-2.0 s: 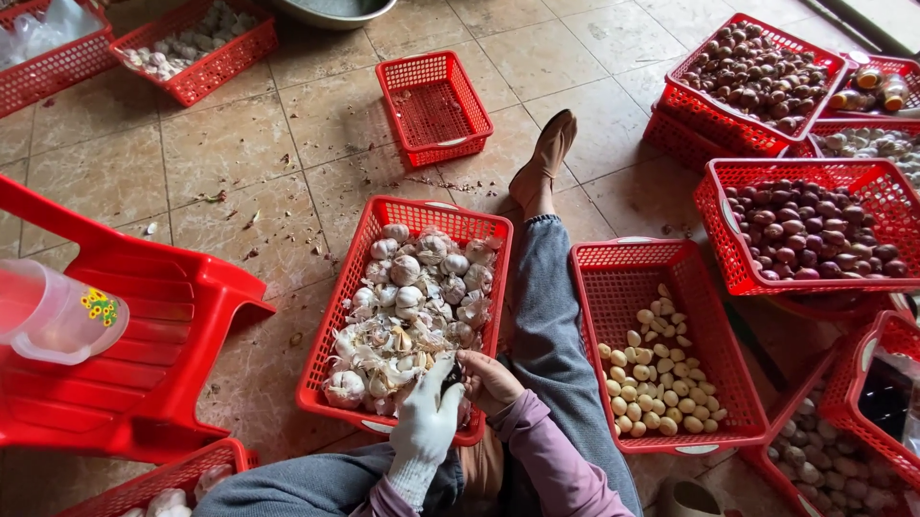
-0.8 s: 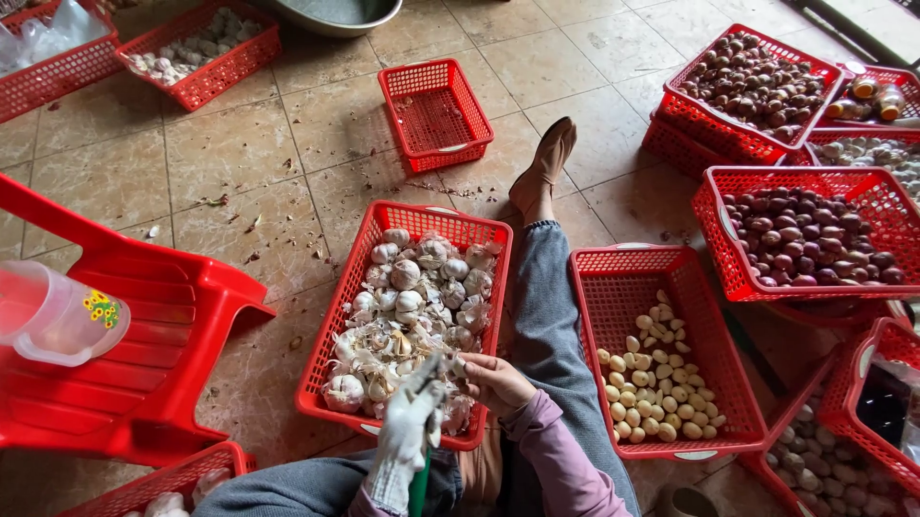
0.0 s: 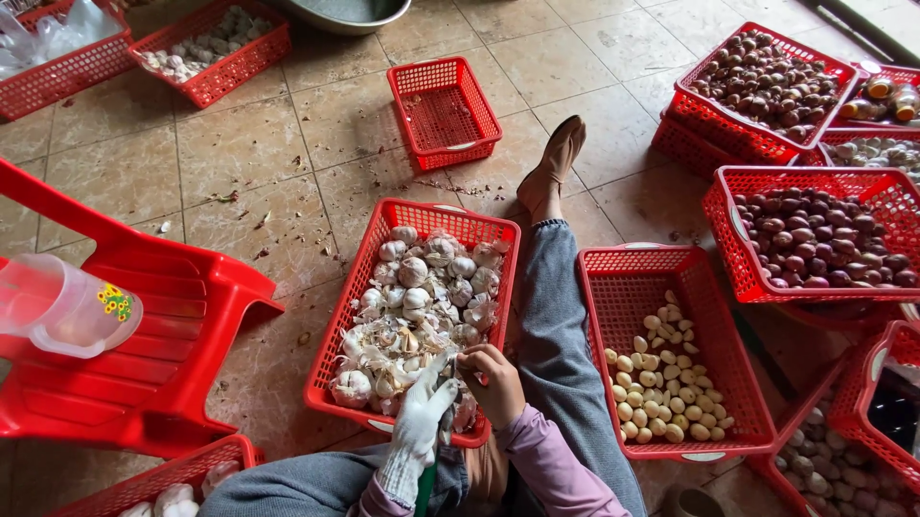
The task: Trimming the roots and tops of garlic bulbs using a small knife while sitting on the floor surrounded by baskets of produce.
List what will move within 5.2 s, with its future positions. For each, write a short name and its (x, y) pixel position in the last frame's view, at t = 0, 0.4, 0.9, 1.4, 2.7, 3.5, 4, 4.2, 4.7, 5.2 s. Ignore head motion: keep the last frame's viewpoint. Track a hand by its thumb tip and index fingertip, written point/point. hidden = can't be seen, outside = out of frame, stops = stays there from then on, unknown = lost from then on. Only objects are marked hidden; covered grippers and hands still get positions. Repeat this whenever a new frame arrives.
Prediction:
small knife with green handle: (434, 434) (435, 436) (442, 415) (448, 397) (403, 421) (423, 433) (451, 400) (441, 432) (440, 435) (462, 398)
garlic clove: (459, 359) (469, 350) (467, 356) (465, 363) hidden (679, 275) stops
left hand: (452, 385)/(448, 347) (432, 378)/(431, 355) (463, 401)/(453, 346) (462, 390)/(454, 354) (391, 361)/(390, 333) (452, 384)/(440, 343) (464, 401)/(460, 361) (456, 388)/(460, 358) (462, 393)/(468, 363) (473, 407)/(471, 359)
right hand: (459, 372)/(457, 359) (473, 360)/(482, 358) (480, 356)/(469, 348) (476, 362)/(469, 362) (487, 334)/(477, 324) (470, 357)/(463, 347) (478, 365)/(472, 363) (478, 366)/(468, 365) (469, 376)/(465, 369) (480, 362)/(462, 349)

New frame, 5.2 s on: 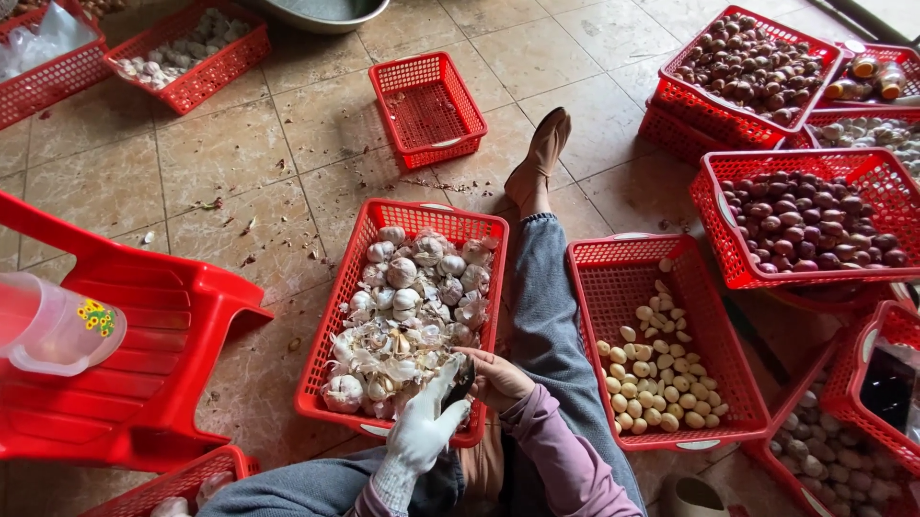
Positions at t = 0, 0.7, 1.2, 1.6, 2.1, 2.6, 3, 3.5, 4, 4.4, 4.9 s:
small knife with green handle: (451, 399) (431, 429) (454, 399) (457, 396) (418, 421) (437, 423) (413, 420) (435, 431) (384, 415) stops
left hand: (463, 407)/(460, 359) (453, 393)/(449, 356) (466, 413)/(463, 362) (465, 402)/(464, 361) (426, 379)/(416, 344) (457, 388)/(447, 352) (422, 376)/(409, 341) (438, 381)/(435, 349) (375, 366)/(362, 335) (369, 365)/(353, 335) (372, 367)/(353, 339)
right hand: (470, 361)/(453, 349) (466, 366)/(452, 358) (475, 362)/(457, 346) (473, 358)/(463, 357) (469, 372)/(455, 360) (464, 363)/(458, 354) (471, 356)/(460, 353) (465, 359)/(462, 348) (460, 331)/(456, 319) (398, 352)/(397, 341) (401, 354)/(395, 350)

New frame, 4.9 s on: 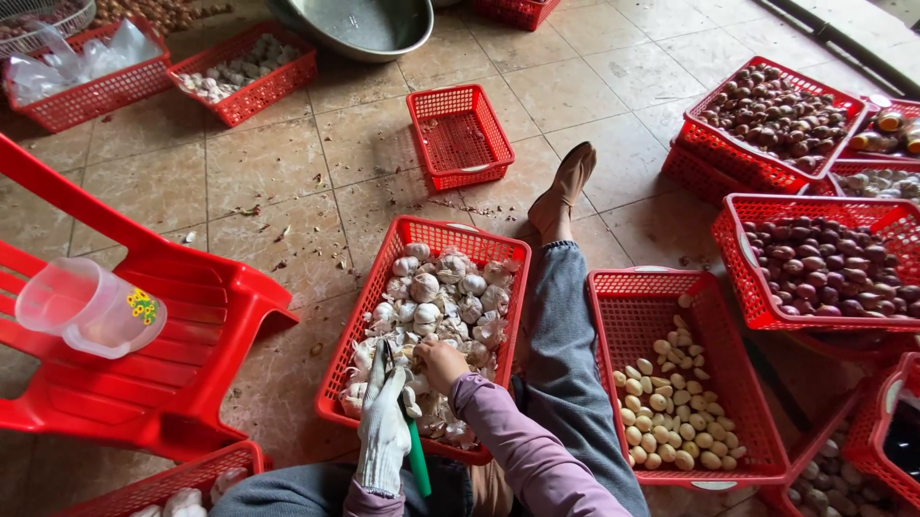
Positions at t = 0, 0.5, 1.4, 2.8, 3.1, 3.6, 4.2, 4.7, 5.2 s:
small knife with green handle: (407, 416) (424, 434) (456, 405) (439, 436) (448, 435) (444, 435) (448, 436) (444, 432) (421, 429)
garlic clove: hidden (437, 347) (468, 365) stops
left hand: (397, 370)/(380, 343) (434, 378)/(414, 342) (470, 404)/(464, 357) (451, 388)/(435, 346) (470, 399)/(457, 353) (462, 392)/(457, 356) (452, 386)/(457, 360) (450, 386)/(445, 362) (419, 372)/(393, 341)
right hand: (422, 362)/(416, 358) (447, 356)/(437, 335) (479, 365)/(466, 356) (484, 362)/(464, 350) (477, 366)/(466, 365) (475, 369)/(469, 363) (474, 370)/(469, 359) (472, 375)/(462, 358) (478, 371)/(470, 356)

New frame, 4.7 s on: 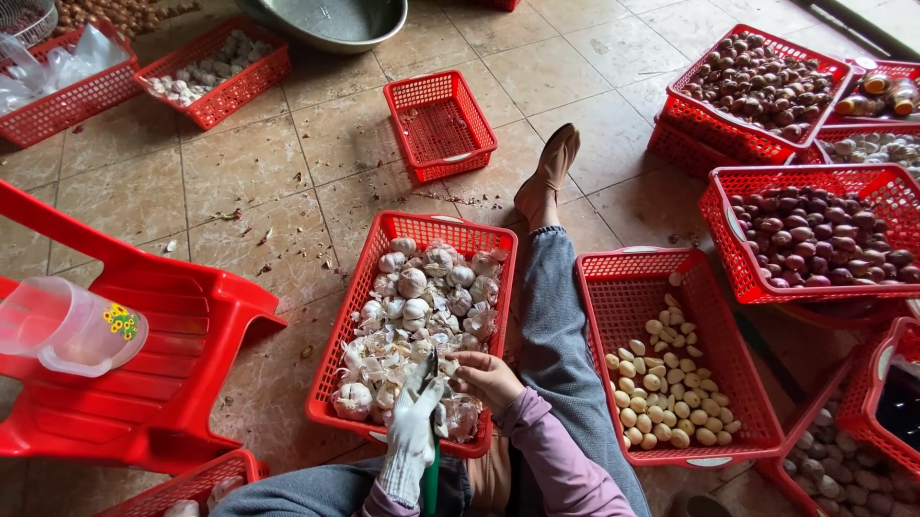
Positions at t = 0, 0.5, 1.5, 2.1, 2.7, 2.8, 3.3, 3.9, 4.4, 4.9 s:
small knife with green handle: (431, 431) (409, 428) (435, 417) (437, 426) (441, 429) (445, 430) (446, 435) (437, 436) (445, 435) (437, 432)
left hand: (436, 384)/(431, 360) (404, 372)/(377, 342) (452, 390)/(451, 359) (453, 391)/(452, 358) (456, 394)/(453, 357) (457, 392)/(447, 356) (446, 388)/(446, 354) (449, 395)/(448, 355) (441, 389)/(449, 369) (453, 395)/(441, 345)
right hand: (459, 371)/(449, 354) (465, 367)/(457, 352) (458, 372)/(459, 353) (462, 367)/(459, 353) (462, 367)/(462, 349) (461, 367)/(463, 349) (471, 360)/(465, 343) (459, 374)/(459, 356) (466, 363)/(464, 346) (465, 364)/(455, 342)

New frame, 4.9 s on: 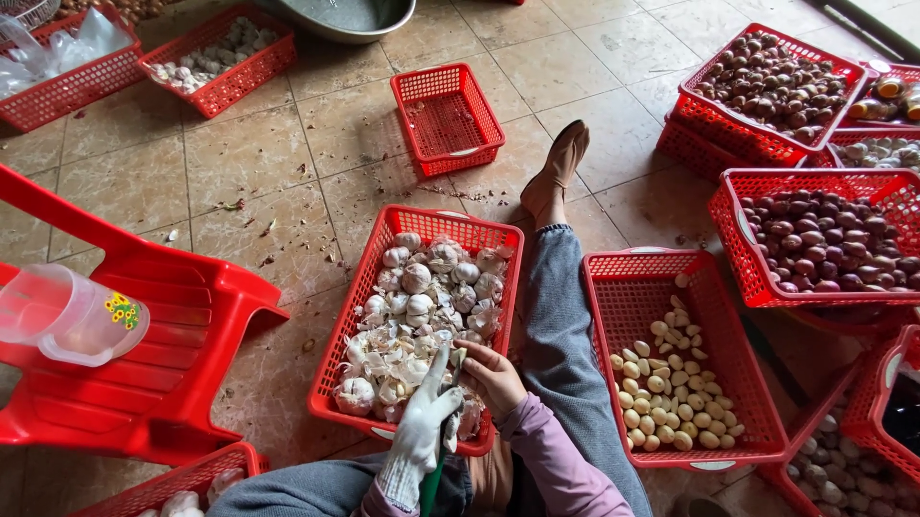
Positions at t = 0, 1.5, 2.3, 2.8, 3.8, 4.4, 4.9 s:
small knife with green handle: (440, 431) (444, 432) (439, 431) (449, 434) (392, 420) (390, 417) (396, 424)
left hand: (457, 394)/(445, 343) (449, 388)/(445, 349) (440, 387)/(431, 348) (458, 394)/(452, 351) (369, 372)/(363, 350) (368, 370)/(349, 343) (376, 375)/(355, 349)
right hand: (468, 362)/(458, 340) (468, 360)/(481, 318) (480, 353)/(490, 316) (466, 365)/(493, 313) (435, 340)/(426, 337) (407, 353)/(398, 344) (409, 349)/(404, 341)

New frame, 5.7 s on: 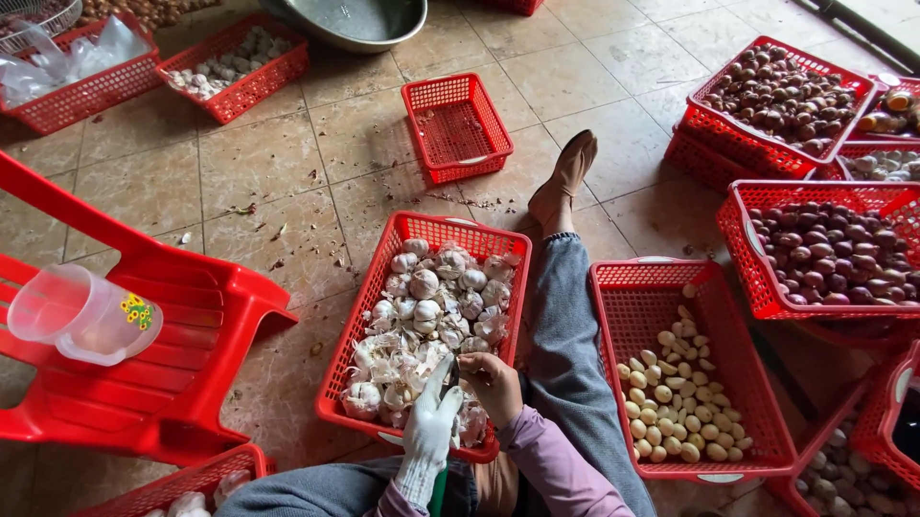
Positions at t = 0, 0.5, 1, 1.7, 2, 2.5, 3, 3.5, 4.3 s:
small knife with green handle: (444, 434) (445, 431) (445, 440) (437, 435) (434, 438) (420, 434) (437, 445) (454, 421) (453, 442)
left hand: (455, 394)/(449, 360) (460, 397)/(454, 359) (449, 378)/(454, 362) (430, 379)/(435, 368) (428, 380)/(442, 372) (425, 380)/(411, 344) (454, 393)/(440, 348) (471, 406)/(470, 355) (462, 393)/(463, 363)
right hand: (460, 376)/(459, 361) (467, 377)/(466, 363) (463, 388)/(465, 377) (468, 371)/(464, 343) (466, 377)/(460, 364) (448, 424)/(436, 402) (467, 366)/(460, 358) (478, 371)/(468, 350) (470, 381)/(464, 358)

